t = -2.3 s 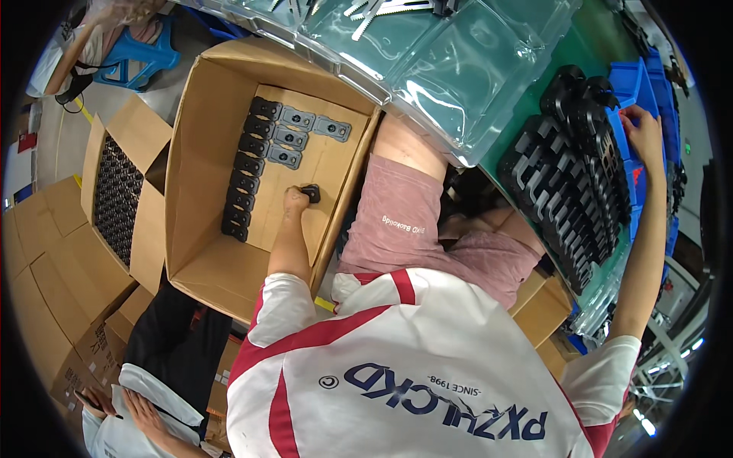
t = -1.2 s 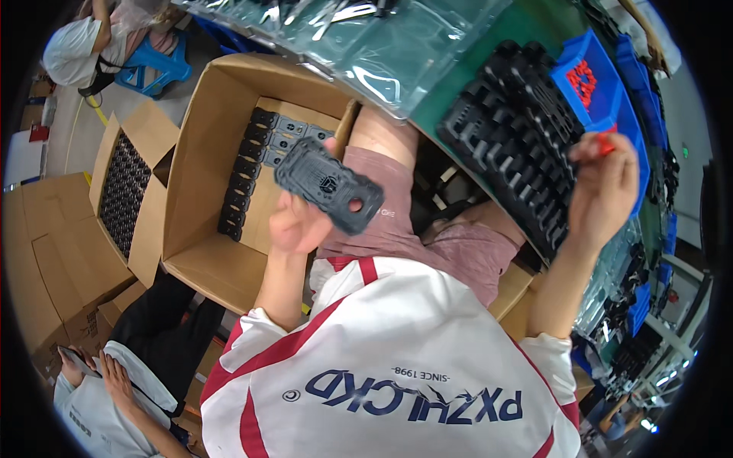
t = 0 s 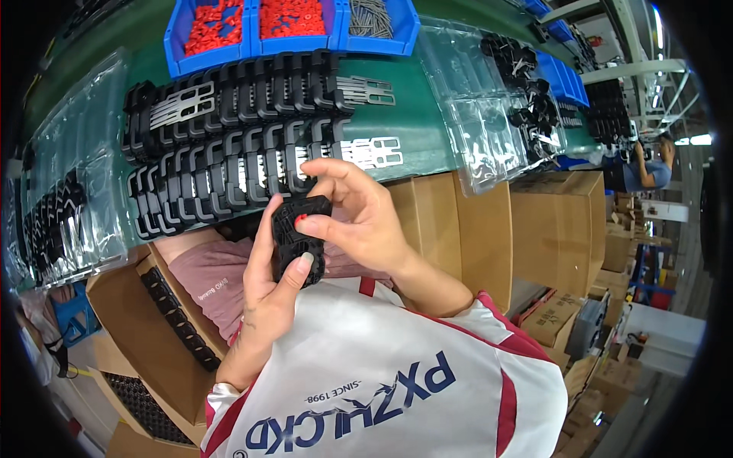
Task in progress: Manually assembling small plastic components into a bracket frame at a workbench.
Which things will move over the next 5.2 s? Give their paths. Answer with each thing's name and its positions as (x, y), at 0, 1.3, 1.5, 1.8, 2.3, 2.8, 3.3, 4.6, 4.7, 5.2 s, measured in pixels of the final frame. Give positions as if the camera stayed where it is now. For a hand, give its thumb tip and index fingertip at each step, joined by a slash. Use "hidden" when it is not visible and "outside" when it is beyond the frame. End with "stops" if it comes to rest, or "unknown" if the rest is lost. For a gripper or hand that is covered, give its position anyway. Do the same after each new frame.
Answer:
black plastic base plate: (299, 240) (263, 242) (257, 244) (254, 247) (255, 244) (255, 242) (223, 251) (210, 253) (234, 256) (261, 273)
red plastic button: (301, 221) (258, 211) (252, 214) (249, 216) (249, 219) (251, 215) (216, 227) (202, 220) (234, 227) (272, 240)
black corner clamp arm with metal rack: hidden (330, 152) (274, 201) (270, 202) (271, 203) (272, 202) (237, 211) (229, 200) (265, 212) (306, 235)
black corner clamp arm with metal rack: hidden hidden hidden hidden hidden hidden hidden (294, 119) (305, 101) (242, 227)
left hand: (304, 260)/(277, 199) (245, 249)/(257, 211) (221, 251)/(252, 212) (211, 253)/(248, 212) (231, 248)/(250, 211) (229, 248)/(246, 215) (214, 251)/(217, 234) (204, 264)/(212, 233) (227, 270)/(238, 239) (254, 286)/(271, 260)
right hand: (313, 220)/(312, 162) (340, 142)/(319, 116) (299, 161)/(273, 149) (292, 168)/(266, 163) (288, 179)/(266, 144) (291, 167)/(278, 128) (268, 197)/(252, 150) (320, 129)/(326, 111) (334, 100)/(327, 83) (250, 211)/(240, 187)

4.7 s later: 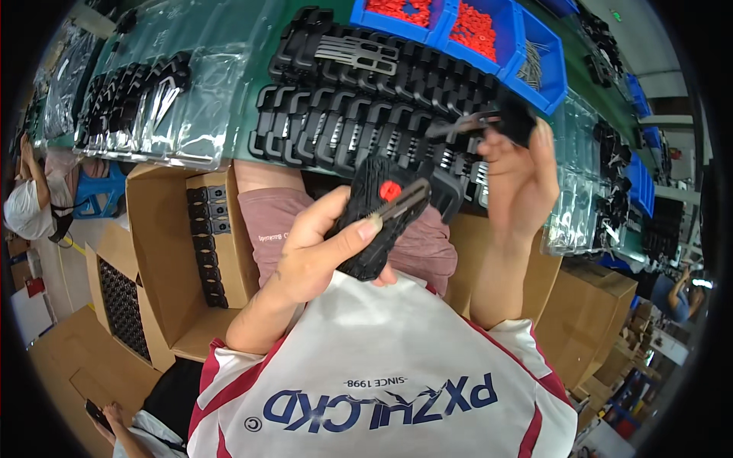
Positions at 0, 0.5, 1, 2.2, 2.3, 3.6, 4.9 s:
black plastic base plate: (374, 218) (389, 245) (390, 239) (320, 201) (318, 199) (337, 168) (348, 209)
red plastic button: (389, 191) (416, 219) (413, 217) (314, 154) (313, 153) (332, 126) (341, 165)
black corner clamp arm with metal rack: (429, 192) (451, 228) (447, 227) (336, 133) (334, 131) (357, 92) (378, 132)
black corner clamp arm with metal rack: (498, 120) (411, 195) (409, 192) (285, 142) (284, 141) (295, 105) (297, 138)
wide black clamp with slotted metal plate: hidden hidden hidden (391, 76) (397, 80) (346, 216) (358, 265)
left hand: (366, 228)/(381, 203) (383, 254)/(399, 236) (393, 246)/(396, 236) (311, 176)/(312, 195) (310, 173)/(311, 192) (331, 191)/(335, 163) (334, 239)/(259, 135)
right hand: (525, 134)/(519, 116) (429, 186)/(426, 160) (421, 191)/(419, 163) (432, 84)/(422, 56) (437, 96)/(429, 65) (376, 252)/(383, 237) (466, 23)/(459, 12)

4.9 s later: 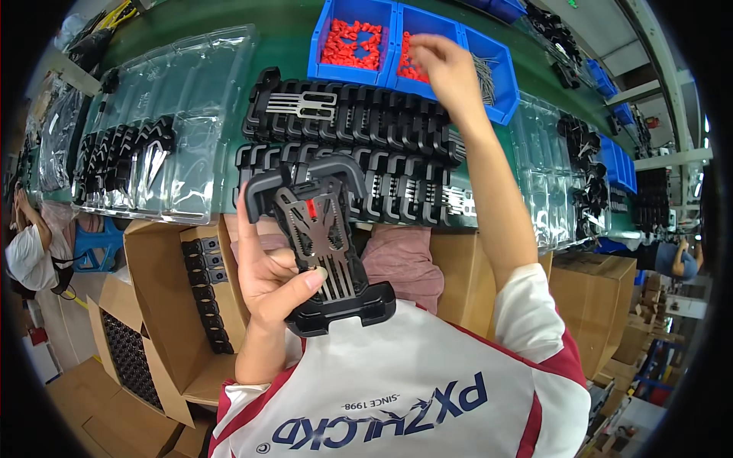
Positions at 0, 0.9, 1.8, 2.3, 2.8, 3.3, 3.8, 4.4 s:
black plastic base plate: (322, 246) (324, 246) (339, 234) (341, 241) (343, 244) stops
red plastic button: (312, 210) (316, 210) (332, 198) (340, 200) (342, 203) (344, 204) (343, 205) hidden
black corner clamp arm with metal rack: (339, 177) (342, 179) (354, 166) (355, 178) (358, 180) (359, 181) (358, 182) hidden
black corner clamp arm with metal rack: (273, 191) (277, 191) (299, 176) (314, 181) (317, 184) (318, 185) (319, 186) (329, 193)
wide black clamp with slotted metal plate: (337, 292) (336, 295) (349, 286) (351, 294) (351, 297) (353, 299) (353, 300) (348, 295)
small red gear: hidden hidden (350, 217) (330, 241) stops
left hand: (313, 272)/(241, 191) (315, 278)/(240, 191) (330, 265)/(267, 179) (331, 269)/(277, 180) (335, 275)/(284, 182) (337, 275)/(287, 184) (336, 276)/(287, 186) (336, 272)/(280, 188)
right hand: (411, 59)/(404, 48) (413, 63)/(411, 62) (353, 228)/(358, 215) (344, 244)/(334, 242) (342, 247)/(336, 236) (341, 249)/(336, 236) (335, 250)/(337, 236) (336, 248)/(354, 243)

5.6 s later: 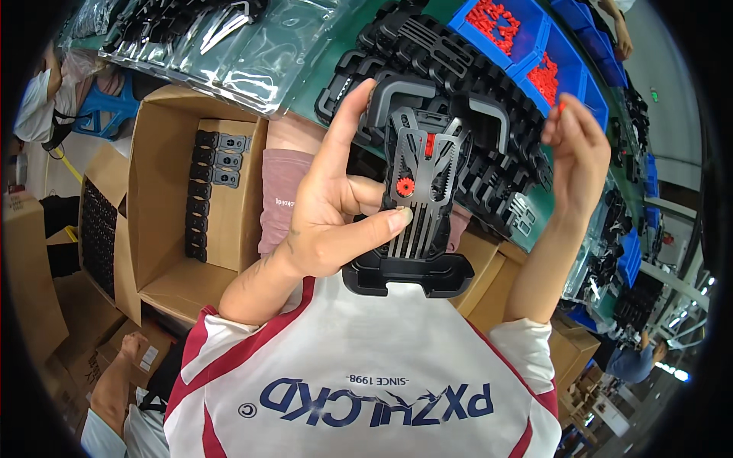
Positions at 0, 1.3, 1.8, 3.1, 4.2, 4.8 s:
black plastic base plate: (421, 187) (441, 212) (420, 197) (422, 169) (432, 167) (424, 171)
red plastic button: (429, 144) (451, 173) (425, 151) (426, 126) (440, 125) (431, 129)
black corner clamp arm with metal rack: (475, 119) (499, 160) (466, 129) (466, 100) (476, 103) (472, 106)
black corner clamp arm with metal rack: (397, 103) (416, 139) (389, 114) (396, 89) (418, 93) (405, 89)
wide black clamp with slotted metal plate: (411, 254) (431, 267) (422, 255) (420, 232) (424, 232) (415, 234)
small red gear: (405, 187) (424, 214) (404, 194) (408, 165) (422, 165) (413, 167)
small red gear: (562, 105) (452, 215) (436, 196) (438, 168) (448, 166) (441, 169)
thin metal spring: hidden hidden hidden (557, 175) (433, 206) (421, 208)
thin metal spring: hidden hidden hidden hidden (489, 235) (454, 217)
left hand: (390, 225)/(357, 96) (415, 227)/(364, 104) (398, 221)/(354, 100) (401, 194)/(357, 83) (400, 194)/(366, 82) (397, 197)/(364, 81)
right hand: (562, 112)/(556, 96) (450, 222)/(471, 222) (582, 116)/(581, 107) (561, 174)/(583, 134) (448, 224)/(459, 198) (457, 223)/(478, 194)

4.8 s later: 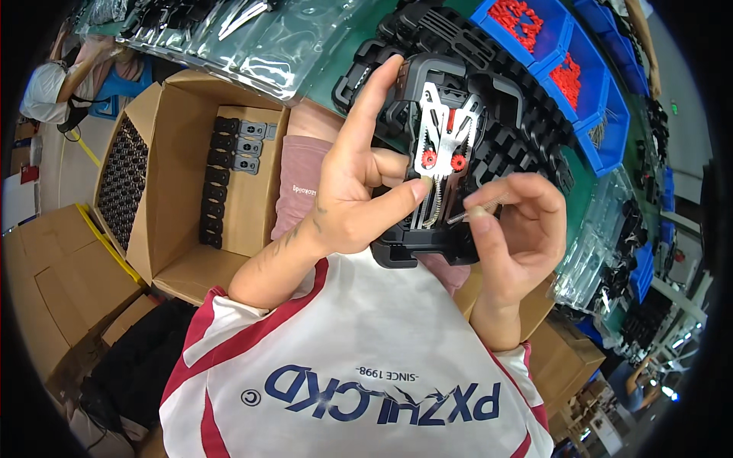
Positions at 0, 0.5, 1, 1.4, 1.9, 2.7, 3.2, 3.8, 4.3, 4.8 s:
black plastic base plate: (441, 164) (442, 162) (432, 165) (464, 182) (493, 203) (499, 196) (457, 162) (420, 157) (397, 141) (446, 157)
red plastic button: (450, 120) (448, 118) (439, 124) (477, 146) (514, 173) (513, 166) (463, 127) (418, 119) (383, 103) (421, 131)
black corner clamp arm with metal rack: (493, 98) (489, 96) (474, 102) (503, 125) (534, 156) (530, 152) (483, 101) (435, 85) (439, 89) (443, 94)
black corner clamp arm with metal rack: (424, 78) (422, 80) (413, 87) (465, 110) (525, 145) (513, 139) (449, 93) (388, 92) (346, 93) (376, 158)
wide black clamp with slotted metal plate: (428, 229) (427, 230) (413, 236) (443, 246) (468, 253) (482, 241) (452, 217) (430, 216) (419, 192) (476, 191)
small red gear: (429, 159) (428, 159) (422, 164) (457, 179) (493, 198) (495, 190) (449, 159) (411, 157) (385, 144) (435, 166)
small red gear: (458, 163) (456, 160) (446, 165) (474, 182) (498, 203) (505, 194) (468, 159) (432, 153) (406, 130) (457, 145)
thin metal spring: (436, 202) (435, 199) (424, 204) (453, 217) (477, 231) (487, 222) (452, 195) (423, 192) (442, 184) (463, 176)
thin metal spring: (470, 213) (445, 197) (465, 212) (510, 237) (481, 232) (493, 223) (462, 196) (435, 189) (452, 178) (472, 165)
black plastic cover plate: hidden hidden hidden hidden hidden (456, 279) (495, 282) (571, 263) (562, 232) (538, 249)
left hand: (412, 189)/(382, 69) (414, 188)/(376, 72) (417, 191)/(388, 83) (453, 199)/(443, 98) (491, 219)/(509, 135) (498, 211)/(499, 153) (451, 184)/(452, 129) (414, 178)/(410, 125) (399, 165)/(390, 145) (439, 187)/(429, 168)
right hand: (472, 219)/(496, 190) (451, 223)/(455, 199) (466, 223)/(473, 210) (506, 248)/(522, 236) (484, 298)/(484, 294) (456, 291)/(462, 286) (495, 302)/(505, 284) (581, 276)/(582, 238) (546, 231)/(578, 227) (482, 238)/(568, 197)

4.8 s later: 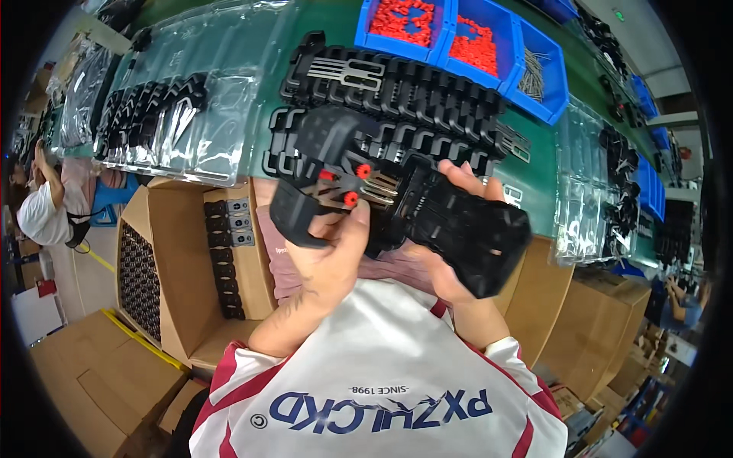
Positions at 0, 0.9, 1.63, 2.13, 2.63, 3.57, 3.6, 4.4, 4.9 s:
black plastic base plate: (357, 187) (385, 238) (359, 195) (367, 217) (378, 213) (406, 199) (397, 193) (265, 189) (422, 85)
red plastic button: (326, 175) (365, 219) (342, 175) hidden hidden hidden hidden (248, 143) (426, 34)
black corner clamp arm with metal rack: (332, 135) (421, 211) (384, 156) (390, 156) (407, 175) (458, 183) (434, 183) hidden hidden
black corner clamp arm with metal rack: (298, 212) (386, 292) (347, 235) (323, 160) (338, 177) (378, 154) (358, 141) hidden hidden
wide black clamp with slotted metal plate: (396, 204) hidden hidden (377, 273) (382, 245) hidden hidden (336, 258) (460, 169)
black plastic cover plate: (472, 235) (410, 247) (386, 203) (365, 208) (378, 213) (408, 203) (397, 199) (253, 199) (418, 90)
left hand: (361, 214)/(345, 202) (390, 257)/(378, 202) (393, 230)/(370, 197) (359, 225)/(356, 181) (371, 217)/(360, 174) (418, 218)/(385, 149) (415, 215)/(379, 145) (279, 172)/(210, 108) (418, 238)/(360, 87)
right hand: (412, 245)/(483, 170) (400, 235)/(403, 187) (392, 223)/(392, 176) (386, 224)/(405, 228) (399, 208)/(407, 197) (391, 224)/(426, 154) (391, 223)/(425, 142) (305, 292)/(328, 165) (449, 203)/(466, 96)

